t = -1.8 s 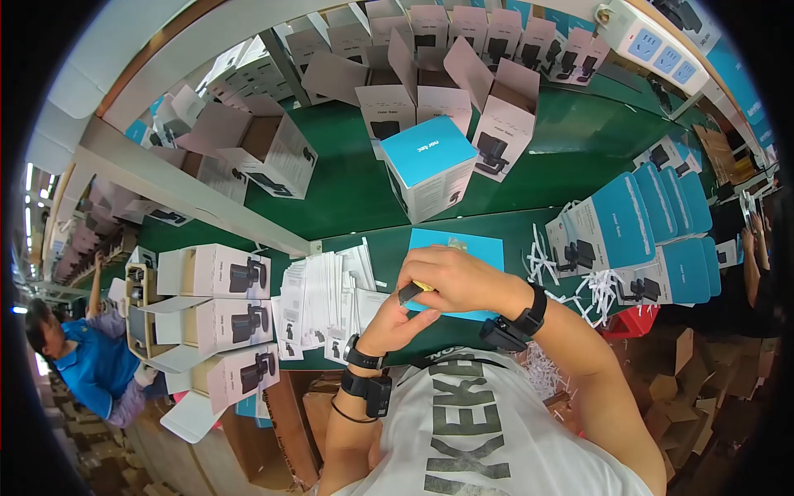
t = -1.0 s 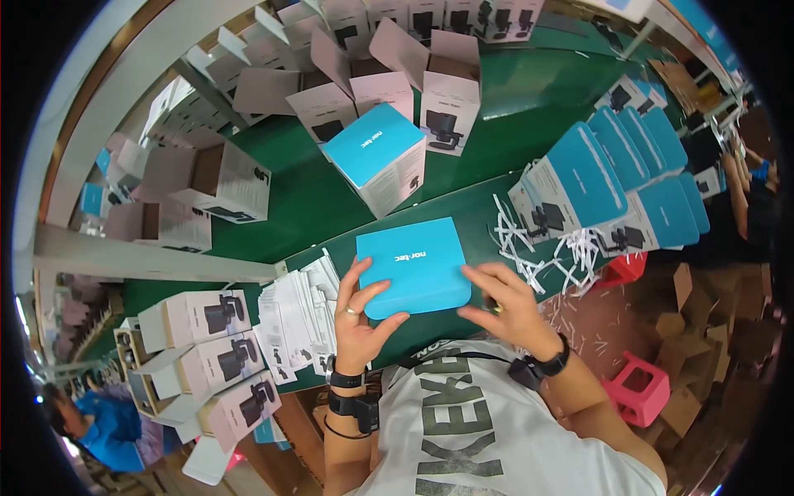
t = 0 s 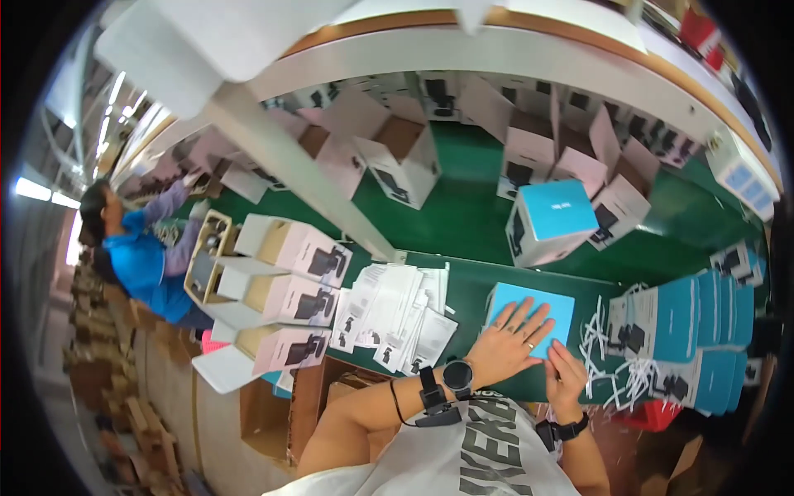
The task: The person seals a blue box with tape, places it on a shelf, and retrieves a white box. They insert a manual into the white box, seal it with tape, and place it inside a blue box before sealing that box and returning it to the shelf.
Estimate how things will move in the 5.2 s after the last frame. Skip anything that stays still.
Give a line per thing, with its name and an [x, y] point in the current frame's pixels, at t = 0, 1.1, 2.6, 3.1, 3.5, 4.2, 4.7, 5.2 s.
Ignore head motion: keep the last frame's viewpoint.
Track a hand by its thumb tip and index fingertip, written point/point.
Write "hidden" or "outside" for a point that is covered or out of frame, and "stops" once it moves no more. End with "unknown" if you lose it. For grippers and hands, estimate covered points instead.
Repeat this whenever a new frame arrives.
white product box with blue lid: [531, 319] [519, 213] [723, 254] stops
white product box with blue lid: [620, 198] [620, 198] [620, 198] [620, 198] [626, 239] [599, 236] [633, 405] [698, 380]
left hand: [534, 360]/[552, 316] [473, 224]/[476, 188] [691, 188]/[699, 163] [655, 188]/[647, 180] [586, 162]/[584, 152] [550, 241]/[558, 241] [562, 399]/[567, 393] [647, 387]/[648, 375]
right hand: [548, 363]/[550, 355] [554, 370]/[551, 366] [573, 409]/[569, 407] [563, 408]/[562, 409] [601, 276]/[636, 273] [582, 284]/[617, 265] [605, 415]/[612, 402] [655, 402]/[658, 402]

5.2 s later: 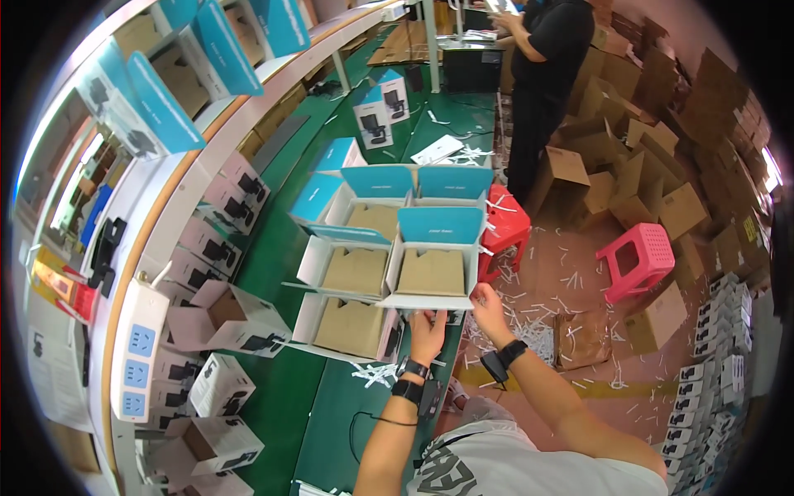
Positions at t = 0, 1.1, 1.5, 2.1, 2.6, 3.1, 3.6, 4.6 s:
white product box with blue lid: [239, 320] hidden hidden [263, 416] [279, 422] [326, 439] [355, 432] [424, 311]
white product box with blue lid: hidden hidden hidden hidden hidden [272, 445] [294, 421] [431, 355]
yellow utility knife: hidden hidden hidden [333, 412] [365, 437] [408, 443] [425, 423] [487, 320]
left hand: [444, 314]/[434, 310] [242, 364]/[243, 362] [242, 369]/[243, 368] [244, 402]/[242, 400] [226, 364]/[215, 358] [316, 451]/[299, 440] [278, 443]/[273, 432] [415, 395]/[408, 383]
right hand: [468, 296]/[471, 289] [256, 311]/[256, 297] [250, 347]/[249, 335] [321, 420]/[324, 412] [356, 442]/[351, 436] [398, 448]/[395, 443] [411, 427]/[408, 418] [478, 314]/[480, 300]

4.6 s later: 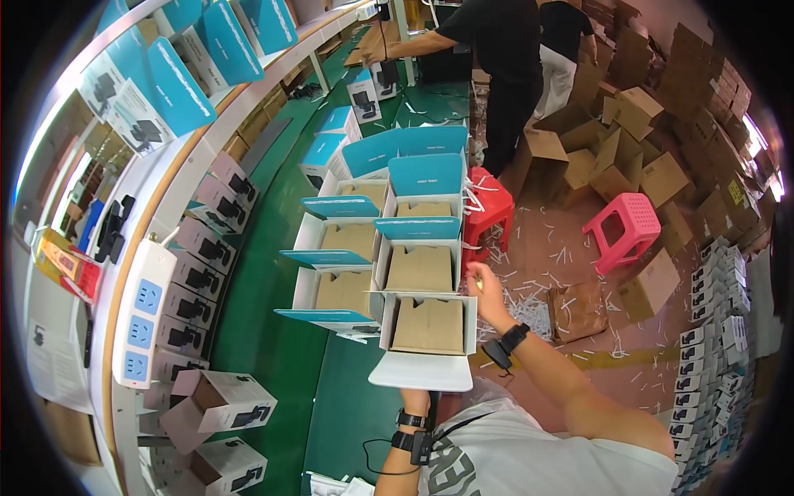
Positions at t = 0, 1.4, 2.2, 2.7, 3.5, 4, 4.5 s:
white product box with blue lid: [428, 326] [437, 278] stops
white product box with blue lid: [226, 404] [226, 404] [318, 435] [326, 439] [319, 472] stops
yellow utility knife: [479, 284] [498, 341] hidden hidden [431, 408] [381, 401] [372, 401]
left hand: [415, 366]/[408, 356] [265, 360]/[242, 348] [343, 459]/[311, 454] [345, 485]/[328, 476] outside outside outside
right hand: [470, 278]/[470, 266] [492, 345]/[490, 343] [345, 402]/[336, 386] [359, 398]/[349, 377] [419, 410]/[416, 412] [379, 412]/[375, 413] [372, 414]/[367, 414]

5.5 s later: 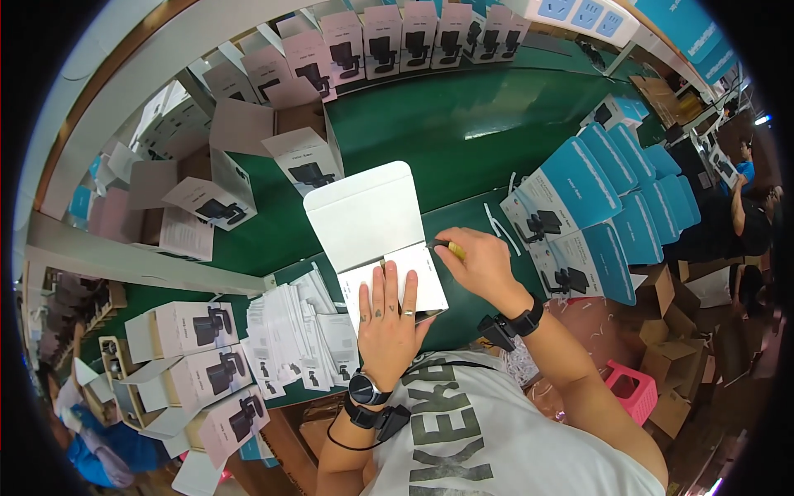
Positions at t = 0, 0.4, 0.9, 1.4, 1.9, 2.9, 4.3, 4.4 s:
white product box with blue lid: [392, 283] [392, 283] [393, 281] [390, 284] [379, 287] [404, 269] [389, 297] [391, 297]
yellow utility knife: [450, 248] [452, 253] [451, 256] [403, 268] [355, 280] [469, 244] [562, 278] [572, 280]
left hand: [429, 319]/[412, 272] [429, 321]/[413, 273] [429, 320]/[407, 279] [419, 334]/[408, 292] [411, 336]/[405, 305] [416, 317]/[411, 282] [385, 327]/[365, 288] [385, 327]/[364, 287]
right hand: [441, 250]/[442, 242] [441, 254]/[444, 246] [433, 266]/[438, 253] [467, 255]/[469, 241] [350, 283]/[354, 277] [457, 215]/[444, 199] [516, 278]/[522, 251] [521, 287]/[529, 255]

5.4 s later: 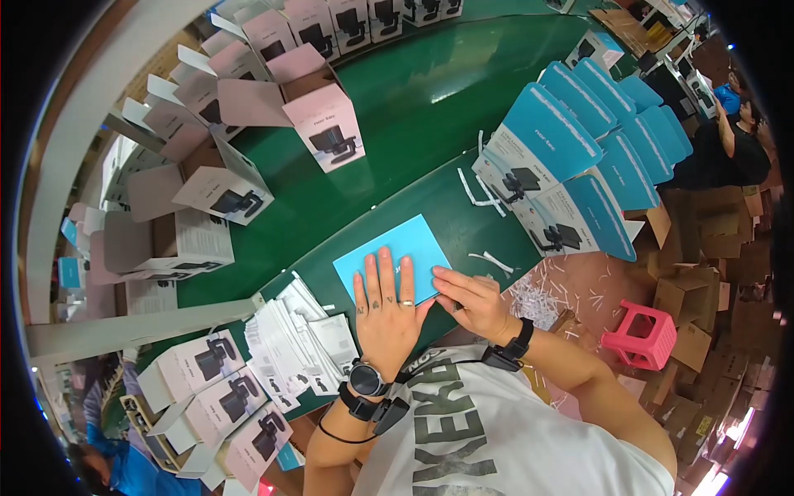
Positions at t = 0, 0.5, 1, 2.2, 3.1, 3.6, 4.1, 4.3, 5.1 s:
white product box with blue lid: [392, 265] [410, 249] [480, 212] [447, 81] stops
white product box with blue lid: [321, 115] [321, 115] [321, 115] [402, 258] [428, 248] [411, 271] [396, 272] [397, 277] [398, 280]
yellow utility knife: hidden hidden hidden hidden hidden [478, 281] [454, 259] [458, 249] [460, 251]
folded white paper manual: hidden hidden hidden hidden [276, 357] [306, 364] hidden hidden hidden
left hand: [428, 302]/[404, 258] [403, 305]/[357, 258] [412, 249]/[389, 203] [290, 341]/[275, 321] [277, 358]/[266, 354] [347, 362]/[251, 354] [430, 320]/[386, 270] [431, 313]/[408, 263] [434, 314]/[415, 266]
right hand: [440, 297]/[436, 282] [425, 283]/[431, 265] [481, 243]/[478, 231] [433, 251]/[433, 221] [446, 252]/[446, 232] [464, 294]/[458, 276] [437, 265]/[438, 248] [443, 258]/[441, 239] [444, 261]/[443, 247]

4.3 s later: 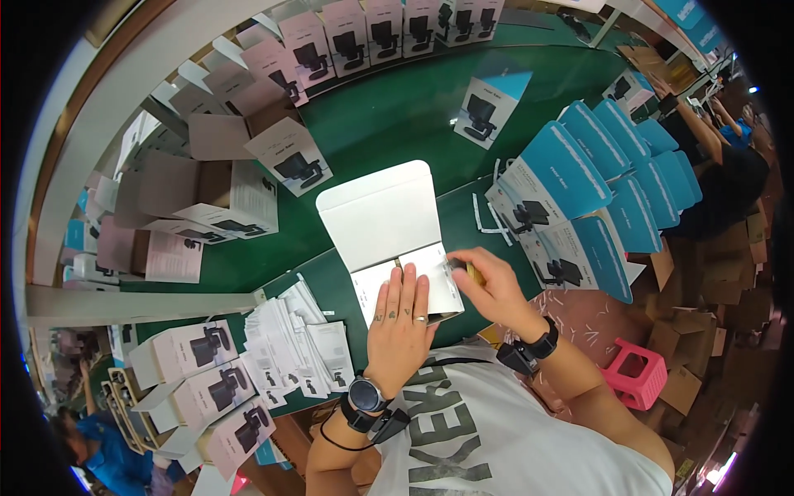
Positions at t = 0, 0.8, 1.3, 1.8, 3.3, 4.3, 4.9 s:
white product box with blue lid: [404, 286] [405, 288] [411, 290] [412, 284] [407, 288] [392, 289] [382, 292]
yellow utility knife: [469, 269] [470, 271] [421, 286] [370, 301] hidden hidden [445, 348]
left hand: [434, 325]/[420, 275] [436, 327]/[425, 278] [431, 332]/[430, 298] [426, 341]/[428, 319] [403, 340]/[399, 325] [385, 344]/[364, 313] [394, 350]/[377, 313]
right hand: [453, 275]/[454, 257] [453, 279]/[455, 265] [461, 262]/[466, 249] [365, 305]/[365, 295] [357, 327]/[353, 321] [444, 340]/[445, 313] [440, 333]/[433, 317]

